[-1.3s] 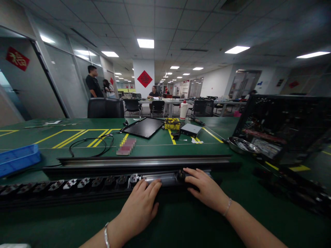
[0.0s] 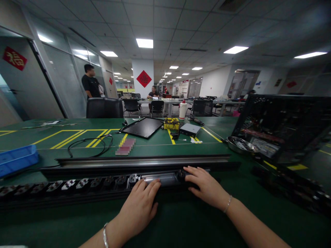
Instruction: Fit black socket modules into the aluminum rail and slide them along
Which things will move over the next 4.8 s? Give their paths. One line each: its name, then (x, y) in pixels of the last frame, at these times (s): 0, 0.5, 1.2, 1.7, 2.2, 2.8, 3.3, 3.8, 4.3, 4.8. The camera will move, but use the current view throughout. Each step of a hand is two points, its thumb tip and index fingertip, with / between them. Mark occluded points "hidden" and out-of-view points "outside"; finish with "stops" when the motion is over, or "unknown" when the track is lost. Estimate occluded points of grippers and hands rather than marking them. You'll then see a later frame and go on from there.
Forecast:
right hand: (192, 189)/(185, 183) (192, 188)/(186, 183) (192, 188)/(186, 183) (196, 188)/(185, 182) (195, 188)/(188, 183) (195, 188)/(189, 184) (195, 187)/(190, 184) (199, 186)/(189, 182) (195, 176)/(194, 177) (193, 174)/(199, 168)

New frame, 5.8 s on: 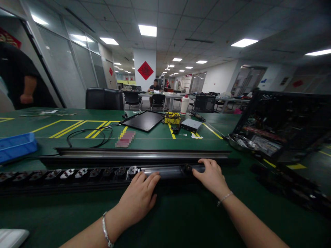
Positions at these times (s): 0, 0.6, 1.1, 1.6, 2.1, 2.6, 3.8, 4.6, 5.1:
black socket module: (188, 169) (189, 169) (191, 169) (192, 169) (193, 169) (195, 168) (199, 168) stops
right hand: (194, 168)/(198, 163) (196, 168)/(199, 162) (198, 169)/(199, 163) (200, 169)/(199, 163) (200, 168)/(199, 163) (202, 168)/(200, 163) (205, 168)/(202, 163) (203, 167)/(210, 164) (203, 168)/(208, 164)

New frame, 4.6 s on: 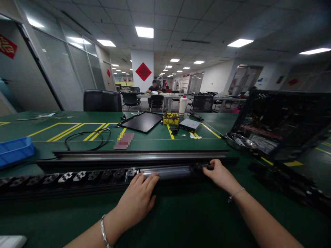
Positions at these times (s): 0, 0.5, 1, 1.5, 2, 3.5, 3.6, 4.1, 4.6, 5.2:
black socket module: (198, 168) (199, 168) (201, 167) (203, 167) (203, 167) (206, 166) (206, 166) stops
right hand: (202, 167)/(208, 163) (202, 167)/(206, 164) (204, 167)/(207, 164) (207, 167)/(208, 164) (207, 168)/(208, 164) (211, 167)/(209, 164) (211, 167)/(209, 165) (213, 167)/(210, 165) stops

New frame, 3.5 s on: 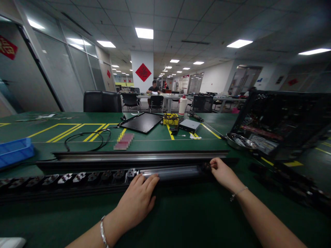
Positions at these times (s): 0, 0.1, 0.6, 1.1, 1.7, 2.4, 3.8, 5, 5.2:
black socket module: (206, 167) (206, 167) (208, 167) (208, 167) (209, 167) (210, 167) (212, 166) (234, 165) (239, 167)
right hand: (211, 168)/(209, 165) (211, 168)/(209, 165) (213, 168)/(210, 165) (213, 168)/(211, 165) (214, 168)/(211, 165) (214, 169)/(211, 166) (213, 161)/(212, 162) (227, 167)/(233, 161) (234, 169)/(240, 164)

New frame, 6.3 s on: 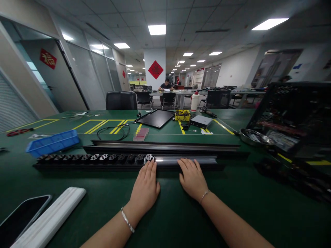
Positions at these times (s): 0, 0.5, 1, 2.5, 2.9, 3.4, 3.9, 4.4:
left hand: (156, 180)/(158, 163) (154, 180)/(152, 164) (153, 181)/(153, 164) stops

